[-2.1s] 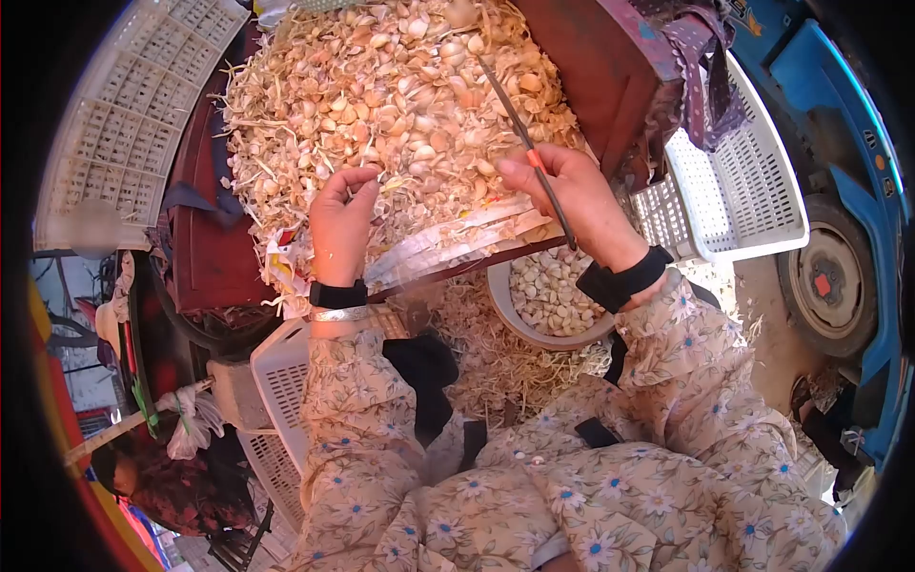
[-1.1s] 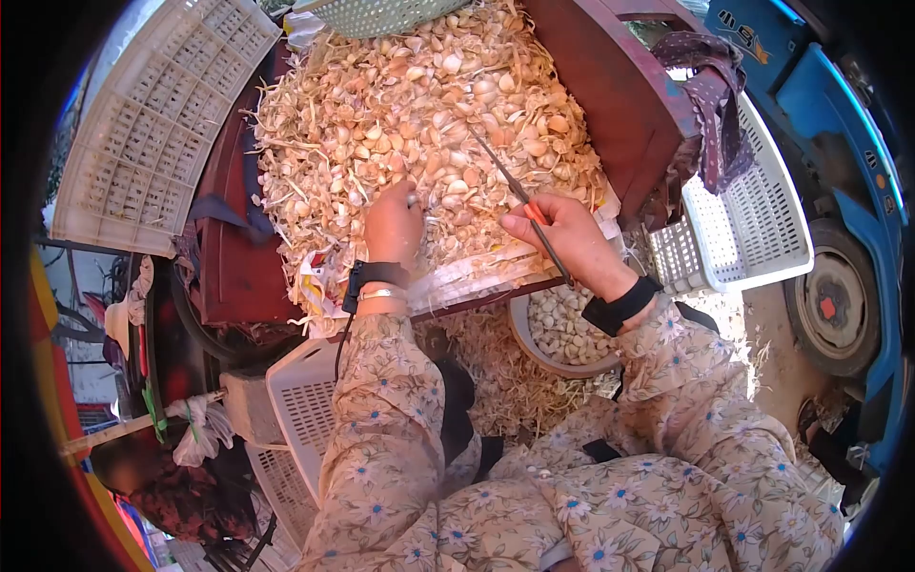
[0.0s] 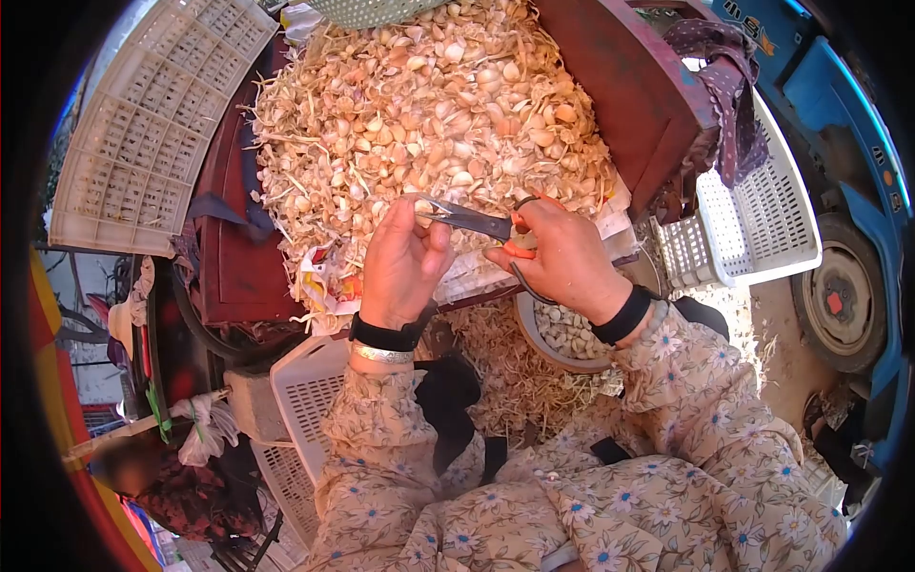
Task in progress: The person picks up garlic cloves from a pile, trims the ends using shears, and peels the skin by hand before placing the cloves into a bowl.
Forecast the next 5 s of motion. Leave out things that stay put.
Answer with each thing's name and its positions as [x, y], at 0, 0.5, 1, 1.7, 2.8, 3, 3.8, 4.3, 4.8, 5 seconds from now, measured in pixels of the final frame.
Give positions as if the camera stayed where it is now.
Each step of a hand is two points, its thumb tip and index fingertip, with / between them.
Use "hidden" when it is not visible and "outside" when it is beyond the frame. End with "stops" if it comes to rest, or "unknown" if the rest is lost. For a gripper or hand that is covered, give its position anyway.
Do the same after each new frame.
orange-handled shears: [496, 227] [533, 179] [524, 188] [495, 222] [522, 193] [519, 195] [508, 212] [498, 225] [500, 233] [509, 227]
garlic clove: hidden hidden [413, 206] [434, 201] hidden hidden hidden hidden hidden hidden
garlic clove: hidden hidden hidden hidden hidden hidden [375, 218] [419, 213] stops
left hand: [397, 198]/[429, 198] [374, 186]/[377, 186] [415, 209]/[405, 203] [439, 211]/[418, 198] [394, 224]/[392, 217] [394, 228]/[389, 220] [395, 215]/[388, 213] [422, 219]/[420, 200] stops
right hand: [498, 255]/[525, 228] [509, 206]/[541, 221] [505, 217]/[541, 224] [492, 253]/[521, 229] [502, 212]/[519, 240] [501, 220]/[522, 244] [493, 245]/[524, 237] [501, 254]/[528, 224] [493, 265]/[530, 253] [494, 259]/[528, 264]

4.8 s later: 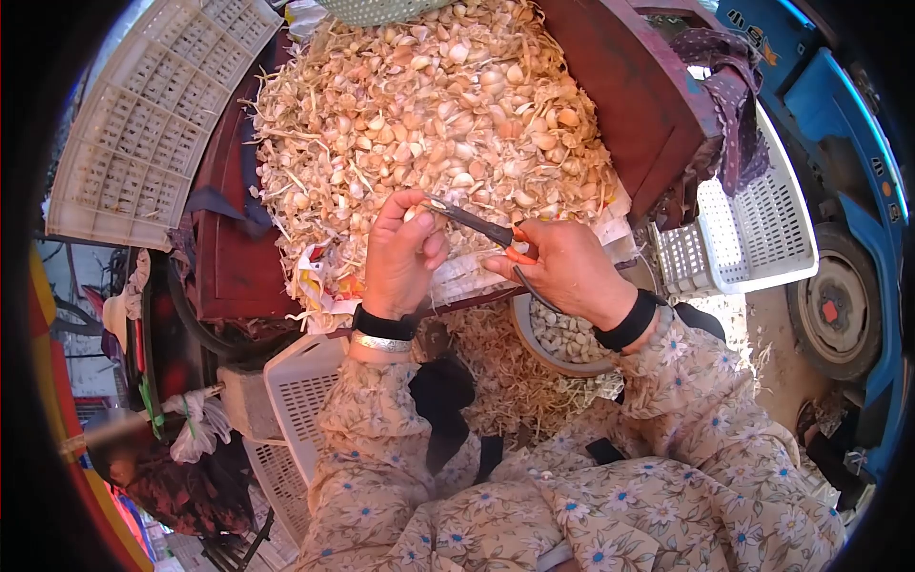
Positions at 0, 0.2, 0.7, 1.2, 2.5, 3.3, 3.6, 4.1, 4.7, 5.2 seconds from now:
orange-handled shears: [499, 235] [509, 228] [532, 202] [528, 199] [516, 208] [475, 260] [488, 266] [569, 306] [515, 423] [546, 454]
garlic clove: [416, 212] [420, 214] [292, 385] hidden hidden hidden hidden hidden hidden hidden
garlic clove: hidden hidden hidden hidden hidden [402, 306] [446, 328] [420, 400] [461, 460] [481, 460]
left hand: [425, 217]/[421, 195] [423, 220]/[419, 199] [316, 384]/[309, 383] [403, 261]/[398, 249] [383, 225]/[375, 220] [399, 314]/[383, 292] [444, 339]/[433, 312] [431, 416]/[412, 411] [467, 472]/[451, 453] [486, 471]/[472, 432]
right hand: [492, 266]/[529, 256] [493, 260]/[527, 266] [512, 222]/[537, 245] [510, 226]/[528, 237] [497, 231]/[527, 244] [458, 297]/[473, 302] [465, 313]/[461, 309] [560, 339]/[565, 327] [492, 467]/[499, 438] [557, 466]/[573, 445]

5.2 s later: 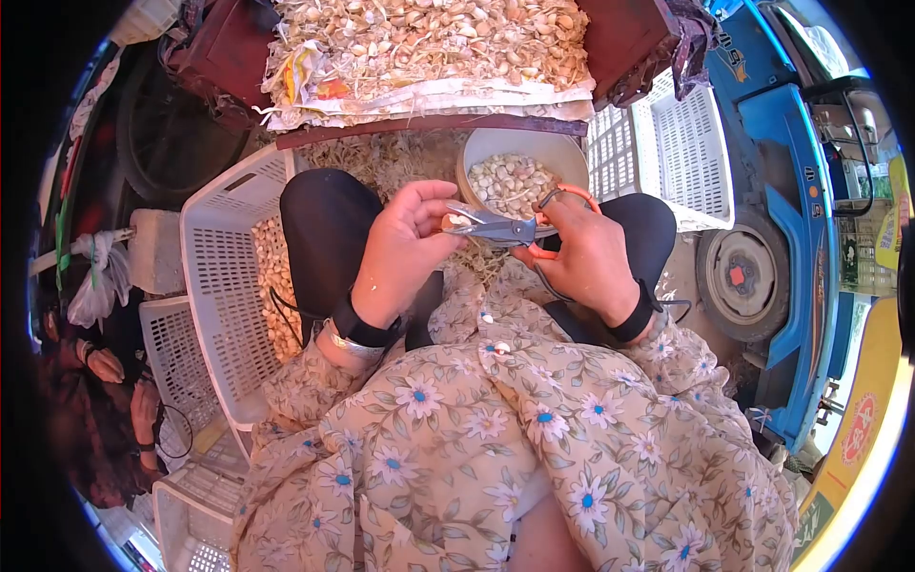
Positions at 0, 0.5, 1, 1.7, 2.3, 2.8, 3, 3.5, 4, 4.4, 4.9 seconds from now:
orange-handled shears: [518, 232] [533, 253] [671, 188] [659, 67] [640, 83] [618, 82] [611, 81] [599, 80] [546, 98] [593, 81] [602, 76]
garlic clove: [456, 223] [469, 235] [520, 190] hidden hidden hidden hidden hidden hidden hidden hidden
garlic clove: hidden hidden hidden hidden hidden hidden hidden [442, 65] [498, 71] [529, 136] hidden
left hand: [459, 237]/[454, 189] [473, 240]/[460, 198] [524, 197]/[518, 187] [504, 90]/[501, 80] [502, 75]/[503, 65] [428, 67]/[428, 63] [408, 71]/[406, 61] [448, 72]/[438, 65] [495, 60]/[501, 62] [534, 146]/[534, 135] [474, 65]/[467, 50]
right hand: [526, 249]/[547, 222] [527, 274]/[553, 270] [652, 192]/[635, 213] [651, 63]/[622, 82] [632, 83]/[613, 107] [607, 79]/[599, 110] [599, 80]/[593, 111] [589, 81]/[588, 115] [545, 116]/[562, 112] [581, 88]/[589, 108] [590, 80]/[595, 107]

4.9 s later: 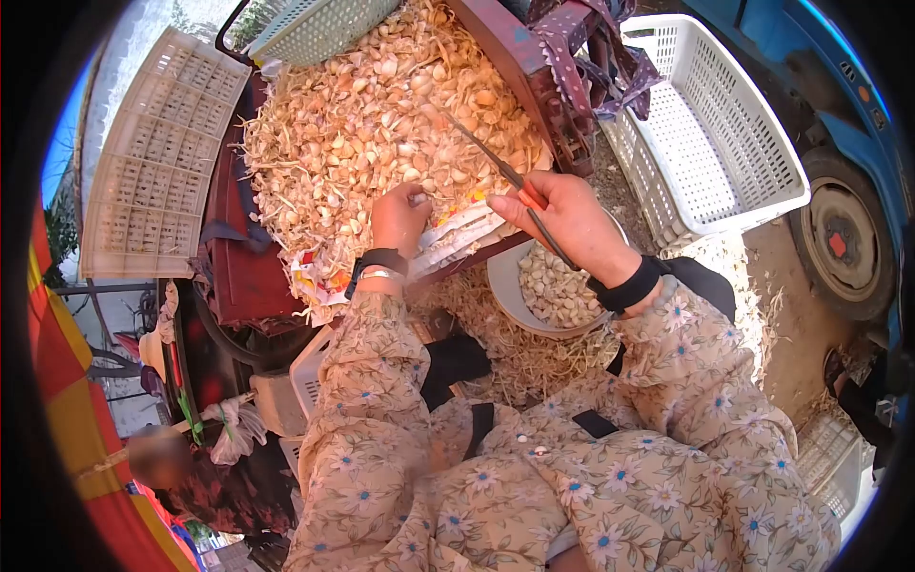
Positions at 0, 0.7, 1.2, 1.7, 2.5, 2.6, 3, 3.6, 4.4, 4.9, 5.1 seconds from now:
orange-handled shears: [515, 179] [481, 233] [478, 256] [479, 265] [501, 203] [517, 184] [524, 176] [530, 165] [493, 192] [470, 227] [473, 221]
garlic clove: hidden [390, 245] [416, 271] [421, 275] [452, 286] [477, 287] [533, 282] hidden hidden hidden hidden
garlic clove: hidden hidden hidden hidden hidden hidden hidden [410, 187] [404, 196] [410, 228] [427, 243]
left hand: [432, 205]/[419, 191] [388, 248]/[387, 225] [415, 285]/[412, 228] [421, 284]/[418, 260] [451, 287]/[442, 278] [478, 289]/[467, 281] [542, 281]/[542, 274] [395, 195]/[402, 185] [404, 199]/[399, 188] [389, 231]/[399, 214] [409, 247]/[414, 231]
right hand: [494, 206]/[534, 216] [475, 263]/[505, 248] [488, 278]/[504, 245] [486, 288]/[507, 260] [482, 235]/[516, 236] [492, 206]/[520, 221] [503, 203]/[538, 220] [507, 196]/[542, 214] [479, 224]/[519, 222] [474, 253]/[497, 218] [472, 252]/[498, 219]

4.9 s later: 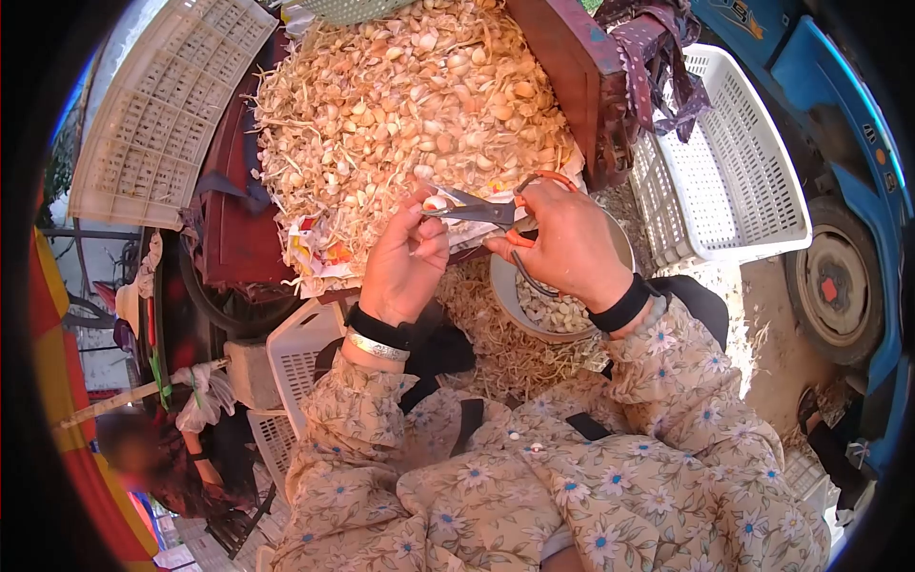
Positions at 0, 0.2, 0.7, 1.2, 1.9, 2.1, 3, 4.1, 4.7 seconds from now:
orange-handled shears: [500, 214] [504, 209] [491, 231] [493, 221] [522, 184] [520, 187] [484, 234] [469, 263] [518, 191]
garlic clove: [435, 206] [454, 224] [424, 229] hidden hidden hidden hidden hidden hidden
garlic clove: hidden hidden hidden hidden hidden hidden [409, 235] [392, 255] hidden
left hand: [413, 206]/[424, 190] [435, 225]/[442, 209] [409, 225]/[411, 226] [355, 295]/[355, 291] [419, 178]/[431, 164] [419, 189]/[433, 171] [385, 207]/[409, 202] [388, 265]/[384, 239] [300, 391]/[291, 381]
right hand: [501, 242]/[529, 210] [498, 241]/[529, 212] [487, 261]/[520, 231] [478, 248]/[506, 277] [497, 203]/[518, 228] [497, 211]/[519, 232] [479, 265]/[505, 237] [464, 293]/[496, 272] [499, 207]/[505, 238]

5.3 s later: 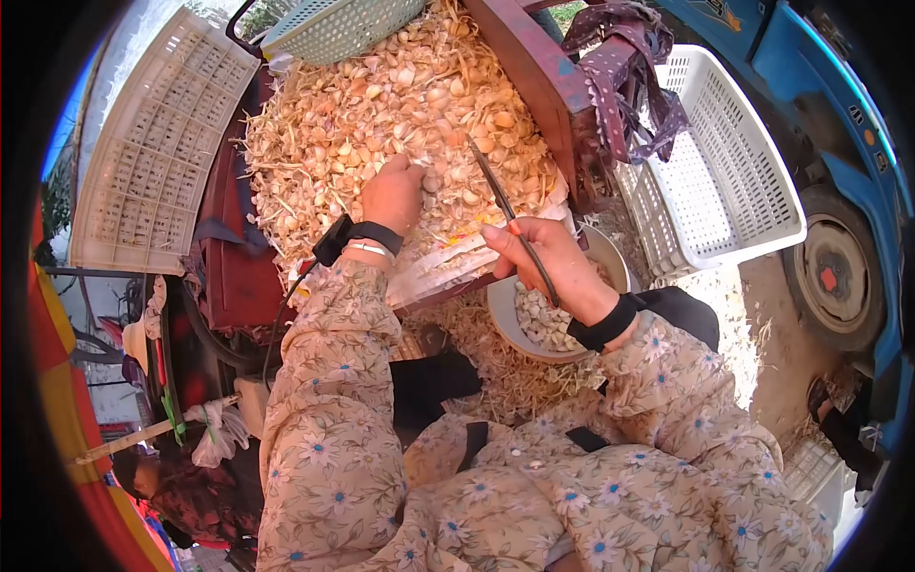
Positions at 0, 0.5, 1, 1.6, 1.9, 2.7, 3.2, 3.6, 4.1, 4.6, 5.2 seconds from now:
orange-handled shears: [508, 213] [495, 227] [467, 273] [467, 282] [456, 290] [440, 328] [430, 340] [497, 212] [480, 218] [465, 236] [443, 288]
garlic clove: [430, 179] [386, 223] [394, 274] [402, 323] [429, 345] [438, 392] [302, 428] hidden hidden hidden hidden
left hand: [418, 188]/[423, 177] [401, 228]/[397, 214] [405, 281]/[409, 258] [410, 331]/[417, 310] [436, 346]/[446, 320] [429, 378]/[435, 368] [306, 418]/[308, 413] [347, 289]/[346, 280] [393, 228]/[385, 219] [370, 261]/[367, 244] [375, 287]/[380, 267]
right hand: [487, 228]/[504, 262] [475, 256]/[506, 276] [472, 296]/[494, 265] [449, 306]/[472, 328] [438, 348]/[435, 317] [429, 388]/[423, 355] [419, 376]/[420, 345] [463, 235]/[470, 226] [456, 251]/[474, 249] [448, 267]/[478, 266] [439, 312]/[462, 289]

